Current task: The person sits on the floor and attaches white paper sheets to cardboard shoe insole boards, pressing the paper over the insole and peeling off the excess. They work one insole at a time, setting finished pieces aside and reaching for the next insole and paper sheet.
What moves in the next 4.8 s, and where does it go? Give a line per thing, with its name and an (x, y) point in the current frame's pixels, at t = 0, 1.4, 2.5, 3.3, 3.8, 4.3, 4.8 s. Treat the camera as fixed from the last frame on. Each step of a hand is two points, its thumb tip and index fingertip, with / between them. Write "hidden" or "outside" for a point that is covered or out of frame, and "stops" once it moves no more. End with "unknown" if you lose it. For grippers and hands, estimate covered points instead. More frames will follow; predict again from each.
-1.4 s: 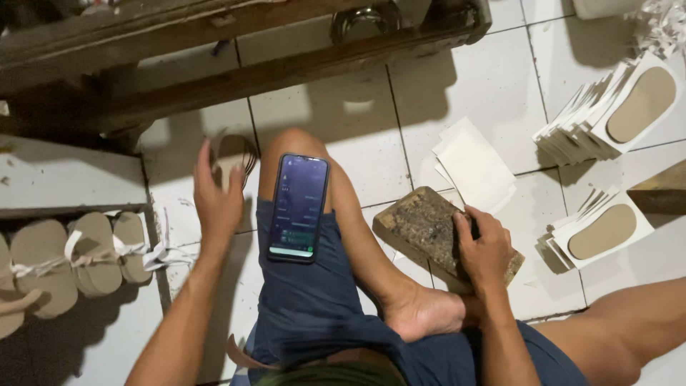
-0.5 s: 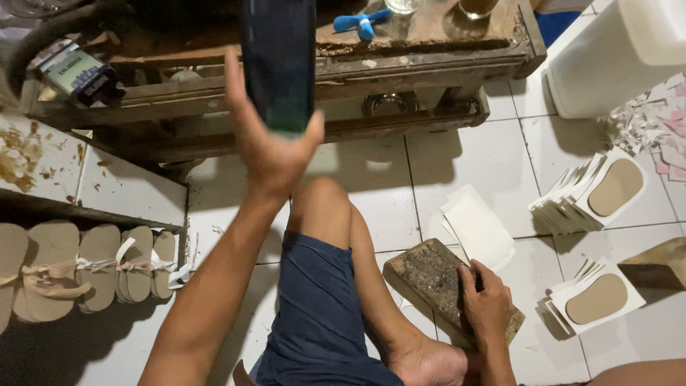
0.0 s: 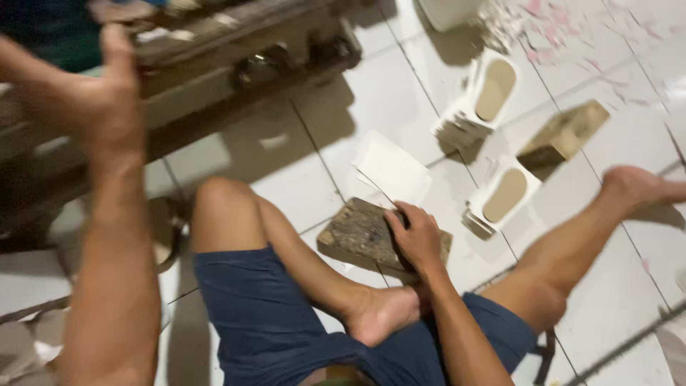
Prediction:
black smartphone: (51, 32) (68, 47) hidden hidden hidden hidden hidden
tan cardboard insole: (160, 231) (303, 249) (389, 253) (389, 244) hidden hidden hidden
white paper sheet: (393, 169) (409, 187) (392, 231) (389, 235) (382, 297) (386, 312) (380, 296)
left hand: (111, 54)/outside (303, 223)/(312, 205) (362, 246)/(356, 248) (365, 239)/(349, 247) (362, 272)/(365, 268) (365, 277)/(368, 274) (361, 250)/(364, 250)
right hand: (389, 215)/(397, 204) (433, 190)/(422, 190) (411, 260)/(413, 247) (400, 264)/(416, 235) (397, 298)/(395, 285) (406, 287)/(400, 285) (397, 287)/(398, 280)

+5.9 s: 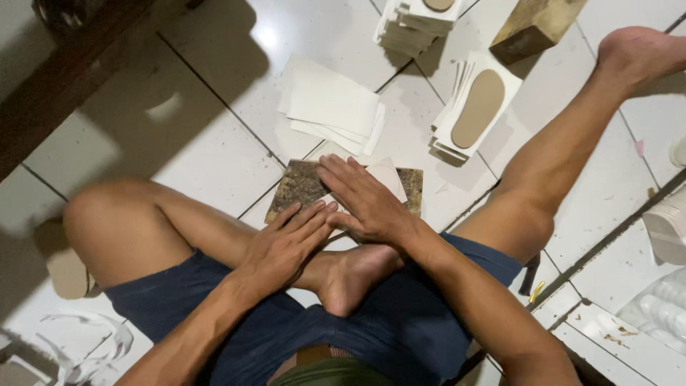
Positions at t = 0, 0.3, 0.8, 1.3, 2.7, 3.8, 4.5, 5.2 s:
tan cardboard insole: hidden hidden hidden hidden (353, 217) (469, 106) stops
white paper sheet: (373, 184) (366, 192) (360, 198) (360, 200) (353, 216) (471, 105) stops
tan cardboard insole: (62, 259) (62, 259) (62, 259) (62, 259) (62, 259) (53, 241) (5, 336) (231, 250)
white paper sheet: (332, 99) (332, 99) (332, 99) (332, 99) (332, 99) (332, 99) (331, 111) (313, 92)
left hand: (307, 249)/(328, 221) (321, 246)/(339, 210) (338, 241)/(331, 219) (326, 241)/(330, 237) (336, 252)/(340, 221) (92, 241)/(51, 237) outside/(6, 260) (225, 219)/(242, 195)
right hand: (323, 221)/(317, 173) (437, 139)/(414, 118) (369, 227)/(365, 232) (386, 236)/(378, 234) (377, 257)/(376, 245) (383, 137)/(390, 117) (324, 96)/(326, 90) (318, 123)/(320, 101)

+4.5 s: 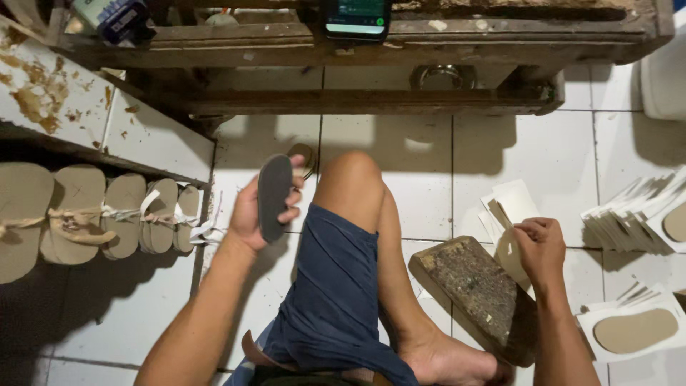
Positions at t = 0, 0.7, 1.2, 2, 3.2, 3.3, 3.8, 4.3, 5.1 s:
tan cardboard insole: (274, 197) (405, 267) (407, 267) (408, 269) (493, 298) (493, 297) (495, 298) (491, 316) hidden
white paper sheet: (514, 241) (522, 222) (517, 241) (522, 243) (495, 294) (495, 295) (497, 295) (491, 312) (479, 354)
left hand: (269, 171)/(298, 161) (414, 245)/(428, 240) (416, 248)/(430, 242) (417, 250)/(429, 244) (465, 278)/(452, 280) (465, 278)/(453, 279) (463, 280)/(443, 275) (474, 332)/(509, 320) (473, 312)/(477, 309)
right hand: (514, 228)/(517, 225) (499, 240)/(516, 230) (520, 231)/(514, 233) (523, 227)/(520, 231) (500, 332)/(517, 323) (496, 332)/(517, 322) (496, 332)/(520, 320) (532, 347)/(537, 335) (509, 353)/(500, 346)

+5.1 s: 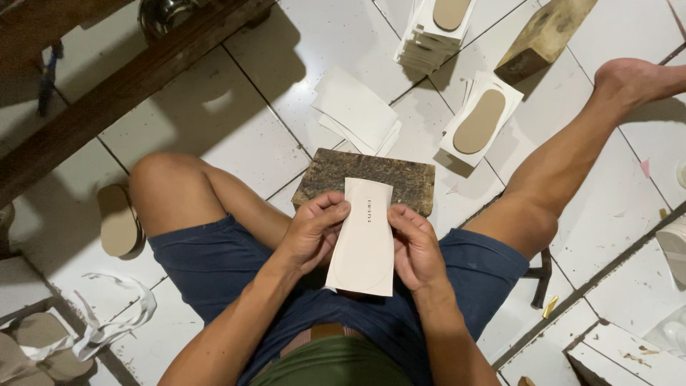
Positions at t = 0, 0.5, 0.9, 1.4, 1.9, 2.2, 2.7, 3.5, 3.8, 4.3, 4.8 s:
tan cardboard insole: hidden hidden hidden hidden hidden hidden hidden (383, 195) (417, 171) (478, 124) (478, 124)
white paper sheet: (363, 236) (361, 234) (380, 191) (386, 190) (383, 193) (385, 204) (379, 201) (382, 192) (419, 170) (479, 122) (479, 122)
tan cardboard insole: (117, 220) (117, 220) (117, 220) (117, 220) (117, 220) (117, 220) (117, 220) (117, 220) (117, 220) (118, 202) (104, 201)
white paper sheet: (356, 107) (356, 107) (356, 107) (356, 107) (356, 107) (356, 107) (356, 107) (356, 107) (356, 107) (356, 107) (343, 99)
left hand: (345, 206)/(349, 201) (337, 188)/(341, 190) (337, 228)/(349, 194) (334, 248)/(345, 229) (344, 235)/(359, 202) (357, 255)/(362, 215) (347, 215)/(350, 214) (361, 209)/(369, 197) (332, 204)/(335, 178) (146, 204)/(122, 195) (130, 200)/(86, 177)
right hand: (394, 213)/(385, 213) (376, 227)/(377, 219) (403, 179)/(406, 172) (316, 227)/(307, 182) (409, 163)/(416, 128) (389, 224)/(383, 226) (396, 219)/(387, 219) (409, 217)/(414, 197) (439, 200)/(441, 194) (447, 150)/(469, 130) (352, 130)/(358, 110)

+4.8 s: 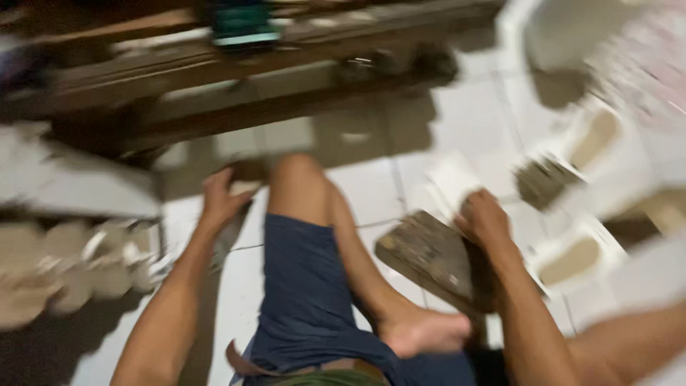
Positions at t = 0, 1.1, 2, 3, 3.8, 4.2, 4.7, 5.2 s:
tan cardboard insole: (245, 177) (402, 258) (440, 267) (442, 261) hidden hidden hidden hidden
white paper sheet: (454, 184) (462, 217) (446, 251) (442, 254) (431, 319) (437, 303) (435, 310) (426, 324)
left hand: (261, 184)/(244, 154) (417, 244)/(429, 230) (412, 250)/(404, 252) (418, 256)/(400, 261) (420, 285)/(421, 285) (420, 316)/(428, 291) (415, 318)/(423, 293) (413, 288)/(414, 290)
right hand: (451, 212)/(464, 198) (493, 235)/(484, 226) (462, 289)/(464, 275) (435, 288)/(460, 260) (461, 308)/(455, 305) (457, 300)/(461, 298) (454, 316)/(457, 315) (452, 319)/(445, 313)

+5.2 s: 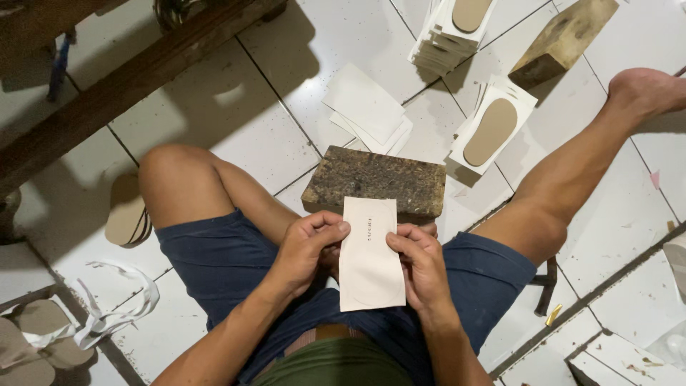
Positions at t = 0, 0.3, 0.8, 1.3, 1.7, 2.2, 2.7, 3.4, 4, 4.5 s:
white paper sheet: (371, 253) (368, 256) (366, 253) (367, 231) (367, 232) (367, 218) (379, 204) (390, 187) (380, 177) (394, 176)
left hand: (344, 226)/(348, 227) (343, 223)/(346, 218) (366, 242)/(367, 207) (359, 220)/(353, 193) (367, 242)/(367, 215) (367, 239)/(367, 207) (356, 218)/(362, 215) (366, 242)/(369, 231) (347, 227)/(359, 193) (326, 231)/(340, 221)
right hand: (392, 238)/(385, 234) (384, 242)/(381, 240) (383, 240)/(386, 231) (378, 251)/(387, 219) (386, 240)/(391, 220) (398, 235)/(402, 231) (401, 223)/(399, 220) (405, 220)/(402, 215) (410, 186)/(414, 179) (315, 207)/(309, 162)

